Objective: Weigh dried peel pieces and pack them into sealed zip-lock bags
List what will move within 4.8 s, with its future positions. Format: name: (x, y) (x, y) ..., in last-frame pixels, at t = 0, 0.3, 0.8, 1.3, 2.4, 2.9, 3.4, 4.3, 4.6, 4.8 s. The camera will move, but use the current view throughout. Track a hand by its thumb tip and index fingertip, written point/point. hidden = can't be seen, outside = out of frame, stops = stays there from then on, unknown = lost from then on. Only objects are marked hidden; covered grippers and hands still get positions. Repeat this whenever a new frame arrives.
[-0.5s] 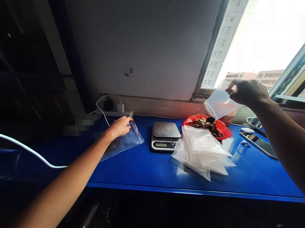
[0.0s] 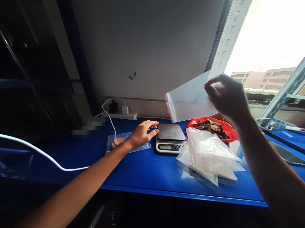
clear zip-lock bag: (190, 99) (169, 118) (170, 116) (154, 145) (151, 164) (149, 159) (143, 160) (138, 142) (157, 138) (199, 118)
left hand: (157, 130)/(158, 124) (152, 118)/(156, 123) (149, 118)/(149, 119) (146, 120)/(148, 115) (163, 133)/(161, 132) (158, 129)/(156, 123) (156, 125)/(156, 128) (141, 115)/(143, 114) (146, 116)/(149, 120) (146, 129)/(150, 127)
right hand: (205, 89)/(204, 90) (184, 112)/(185, 112) (183, 120)/(184, 121) (181, 120)/(182, 122) (164, 135)/(167, 129) (164, 135)/(163, 131) (163, 135)/(162, 132) (168, 135)/(162, 131) (179, 125)/(175, 124) (220, 109)/(219, 106)

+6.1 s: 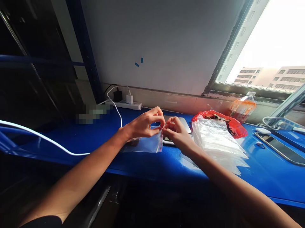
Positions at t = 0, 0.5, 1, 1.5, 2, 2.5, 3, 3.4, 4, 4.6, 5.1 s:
clear zip-lock bag: (142, 142) (147, 149) (152, 142) (174, 128) hidden (242, 102) (252, 102) (239, 105) (241, 80) (193, 90) (163, 138)
small bunch of dried peel: (133, 142) (135, 149) (152, 139) (175, 125) (207, 107) (242, 123) (275, 103) (231, 115) hidden hidden hidden
left hand: (160, 129)/(162, 129) (165, 131)/(165, 134) (167, 130)/(167, 133) (169, 146)/(179, 120) (181, 86)/(171, 76) (197, 124)/(197, 123) (241, 152)/(231, 135) (247, 173)/(232, 151) (199, 125)/(197, 120) (162, 106)/(162, 109) (152, 113)/(151, 116)
right hand: (162, 129)/(168, 125) (167, 133)/(169, 131) (162, 139)/(164, 134) (167, 135)/(168, 119) (202, 109)/(190, 109) (226, 121)/(226, 112) (262, 105)/(266, 97) (242, 95)/(243, 95) (268, 70)/(259, 72) (202, 105)/(201, 105) (180, 118)/(180, 108)

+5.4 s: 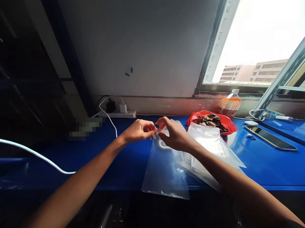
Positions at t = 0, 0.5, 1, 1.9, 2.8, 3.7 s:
clear zip-lock bag: (166, 165) (161, 161) (163, 146) (160, 122) (224, 157) hidden
stack of clear zip-lock bags: (210, 153) (210, 153) (210, 153) (210, 153) (223, 164) (269, 182)
left hand: (158, 133)/(157, 134) (160, 128)/(158, 131) (152, 120)/(152, 124) (141, 99)/(138, 104) (212, 162)/(204, 154) (225, 146)/(221, 139)
right hand: (161, 134)/(157, 125) (160, 130)/(158, 118) (172, 123)/(173, 113) (205, 118)/(201, 115) unknown

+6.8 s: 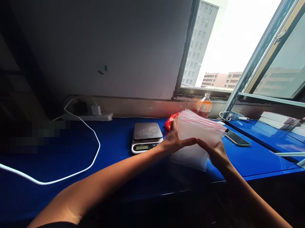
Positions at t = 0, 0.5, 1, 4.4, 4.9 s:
stack of clear zip-lock bags: (195, 139) (195, 135) (196, 131) (192, 148) (198, 149)
left hand: (199, 139)/(184, 113) (195, 130)/(185, 113) (199, 136)/(183, 115) unknown

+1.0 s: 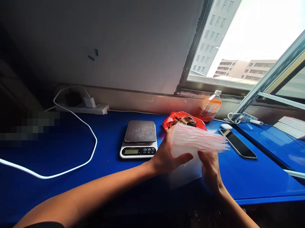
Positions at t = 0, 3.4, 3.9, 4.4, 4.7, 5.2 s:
stack of clear zip-lock bags: (192, 153) (186, 161) (192, 167) (192, 169) stops

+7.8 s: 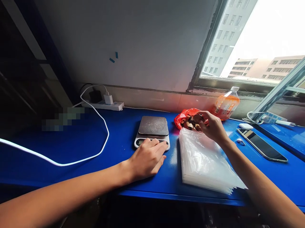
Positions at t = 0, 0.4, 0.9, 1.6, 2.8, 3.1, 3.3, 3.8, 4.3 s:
curled dried peel piece: (198, 118) (197, 120) (197, 120) (197, 121) (198, 120) (199, 119) (200, 115) (164, 119) (154, 126)
left hand: (164, 157)/(167, 151) (165, 159)/(167, 154) (162, 141)/(164, 130) (133, 124)/(132, 129) (132, 126)/(134, 126) (134, 124)/(136, 126) (134, 123)/(137, 123) (135, 125)/(138, 123) (135, 129)/(138, 125)
right hand: (201, 121)/(196, 117) (201, 122)/(197, 116) (199, 121)/(195, 120) (199, 121)/(195, 120) (200, 122)/(197, 120) (202, 122)/(197, 119) (203, 118)/(200, 112) (167, 121)/(162, 122) (156, 123)/(154, 117)

